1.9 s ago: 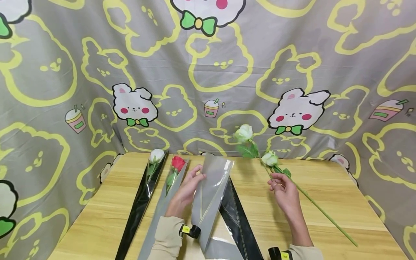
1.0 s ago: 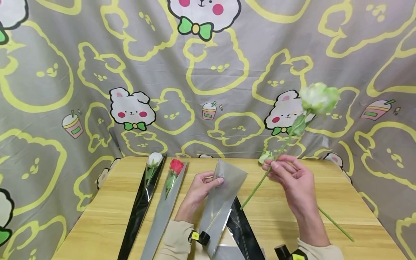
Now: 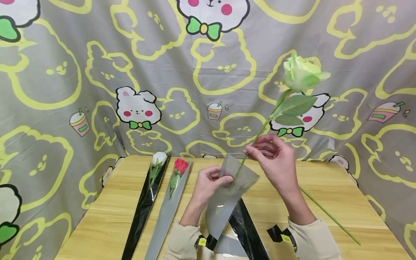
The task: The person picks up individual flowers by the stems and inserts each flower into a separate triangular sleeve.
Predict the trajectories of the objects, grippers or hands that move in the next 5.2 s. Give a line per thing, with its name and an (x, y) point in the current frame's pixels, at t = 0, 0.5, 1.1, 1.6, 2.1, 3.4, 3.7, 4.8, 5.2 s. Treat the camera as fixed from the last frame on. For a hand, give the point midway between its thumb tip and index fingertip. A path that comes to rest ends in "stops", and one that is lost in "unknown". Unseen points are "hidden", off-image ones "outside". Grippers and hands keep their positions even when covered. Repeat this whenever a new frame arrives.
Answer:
pale green rose: (280, 107) (257, 118) (254, 130) (254, 135) (238, 149) (242, 152) (241, 154) (241, 152) (238, 155)
gray translucent flower sleeve: (226, 196) (229, 196) (225, 196) (227, 196) (227, 195) (231, 197) stops
left hand: (232, 176) (235, 174) (233, 175) (234, 176) (232, 172) (231, 172) (227, 176) (229, 163) (230, 160)
right hand: (253, 147) (242, 159) (268, 126) (261, 126) (244, 142) (248, 144) (248, 147) (248, 152) (245, 153)

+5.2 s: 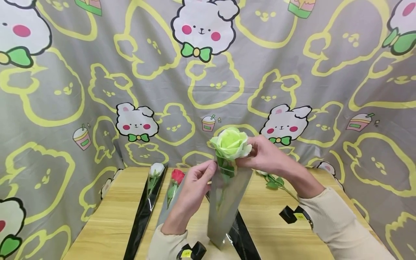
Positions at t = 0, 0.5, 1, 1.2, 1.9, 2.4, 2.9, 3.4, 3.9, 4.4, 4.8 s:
pale green rose: (228, 162) (224, 170) (219, 163) (217, 159) (220, 152) (220, 148) (222, 149) (220, 145) (222, 140) (221, 127) (222, 129)
gray translucent flower sleeve: (225, 201) (221, 196) (216, 191) (218, 192) (218, 184) (224, 178) (224, 177) (220, 170) (219, 166) (217, 157) (221, 156)
left hand: (221, 167) (212, 167) (208, 158) (206, 161) (212, 144) (207, 140) (204, 135) (201, 130) (206, 125) (204, 106) (204, 108)
right hand: (234, 161) (233, 159) (233, 160) (235, 154) (239, 143) (241, 137) (238, 134) (240, 127) (241, 122) (242, 105) (241, 106)

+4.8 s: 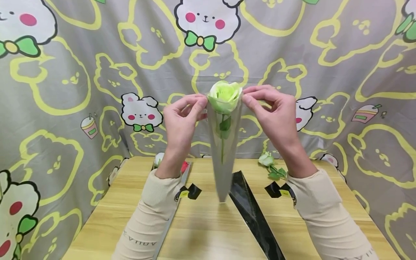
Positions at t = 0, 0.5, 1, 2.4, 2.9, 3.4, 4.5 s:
pale green rose: (224, 120) (226, 121) (221, 123) (227, 122) (228, 127) (224, 129) (208, 141)
gray translucent flower sleeve: (224, 147) (228, 148) (217, 148) (229, 149) (229, 152) (224, 151) (207, 168)
left hand: (207, 99) (207, 102) (210, 100) (225, 119) (217, 120) (210, 125) (195, 132)
right hand: (244, 98) (244, 100) (241, 100) (240, 117) (244, 117) (241, 118) (235, 143)

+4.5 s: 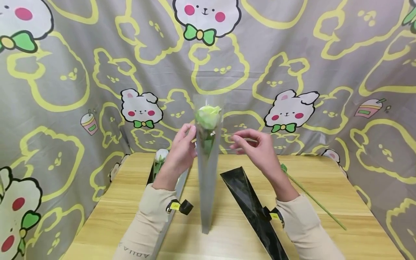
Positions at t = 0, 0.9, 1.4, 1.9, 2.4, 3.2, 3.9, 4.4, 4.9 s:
pale green rose: (208, 137) (203, 180) (199, 179) stops
gray translucent flower sleeve: (207, 165) (199, 203) (196, 196) stops
pale green rose: (287, 174) (287, 174) (287, 174) (287, 174) (273, 166) (301, 118) (335, 131) (292, 120) (276, 130)
black flower sleeve: (250, 208) (250, 208) (250, 208) (254, 205) (237, 195) (234, 183) (233, 188) (237, 187) (239, 186)
left hand: (195, 128) (195, 169) (229, 169) (237, 177) (228, 169) (233, 171) (243, 180) (245, 177) (245, 174)
right hand: (235, 139) (305, 184) (307, 186) (304, 188) (293, 186) (292, 152) (310, 146) (276, 151) (261, 158)

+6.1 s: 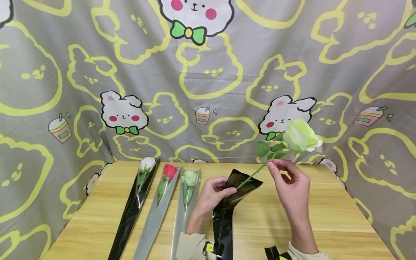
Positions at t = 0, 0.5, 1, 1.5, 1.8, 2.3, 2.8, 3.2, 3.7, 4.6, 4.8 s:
pale green rose: (275, 155) (267, 142) (256, 145) (256, 155) (258, 149) (246, 161) (243, 166) (244, 170) (239, 165) (241, 172) (241, 173)
black flower sleeve: (228, 207) (236, 205) (244, 203) (245, 202) (240, 199) (235, 199) (235, 201) (238, 202) (237, 201) (237, 207) (237, 207)
left hand: (237, 190) (238, 186) (232, 186) (238, 183) (236, 175) (234, 169) (230, 165) (234, 169) (225, 165) (228, 168) (229, 169)
right hand: (272, 164) (269, 153) (259, 159) (259, 149) (258, 142) (247, 154) (247, 158) (247, 161) (263, 159) (252, 176) (249, 177)

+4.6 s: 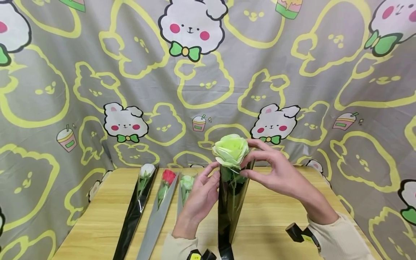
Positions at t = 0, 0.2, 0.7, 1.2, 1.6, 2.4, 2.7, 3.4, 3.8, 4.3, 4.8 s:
pale green rose: (233, 171) (233, 172) (233, 170) (230, 163) (227, 162) (222, 158) (217, 158) (216, 158) (215, 158) (224, 156) (223, 161)
black flower sleeve: (231, 202) (230, 202) (230, 202) (228, 194) (224, 190) (222, 175) (216, 169) (213, 170) (213, 169) (226, 168) (226, 178)
left hand: (222, 168) (223, 170) (221, 168) (219, 159) (215, 155) (205, 133) (204, 127) (201, 122) (200, 122) (226, 169) (224, 183)
right hand: (242, 174) (240, 175) (242, 167) (252, 151) (245, 154) (241, 140) (236, 137) (238, 136) (234, 134) (240, 127) (244, 130)

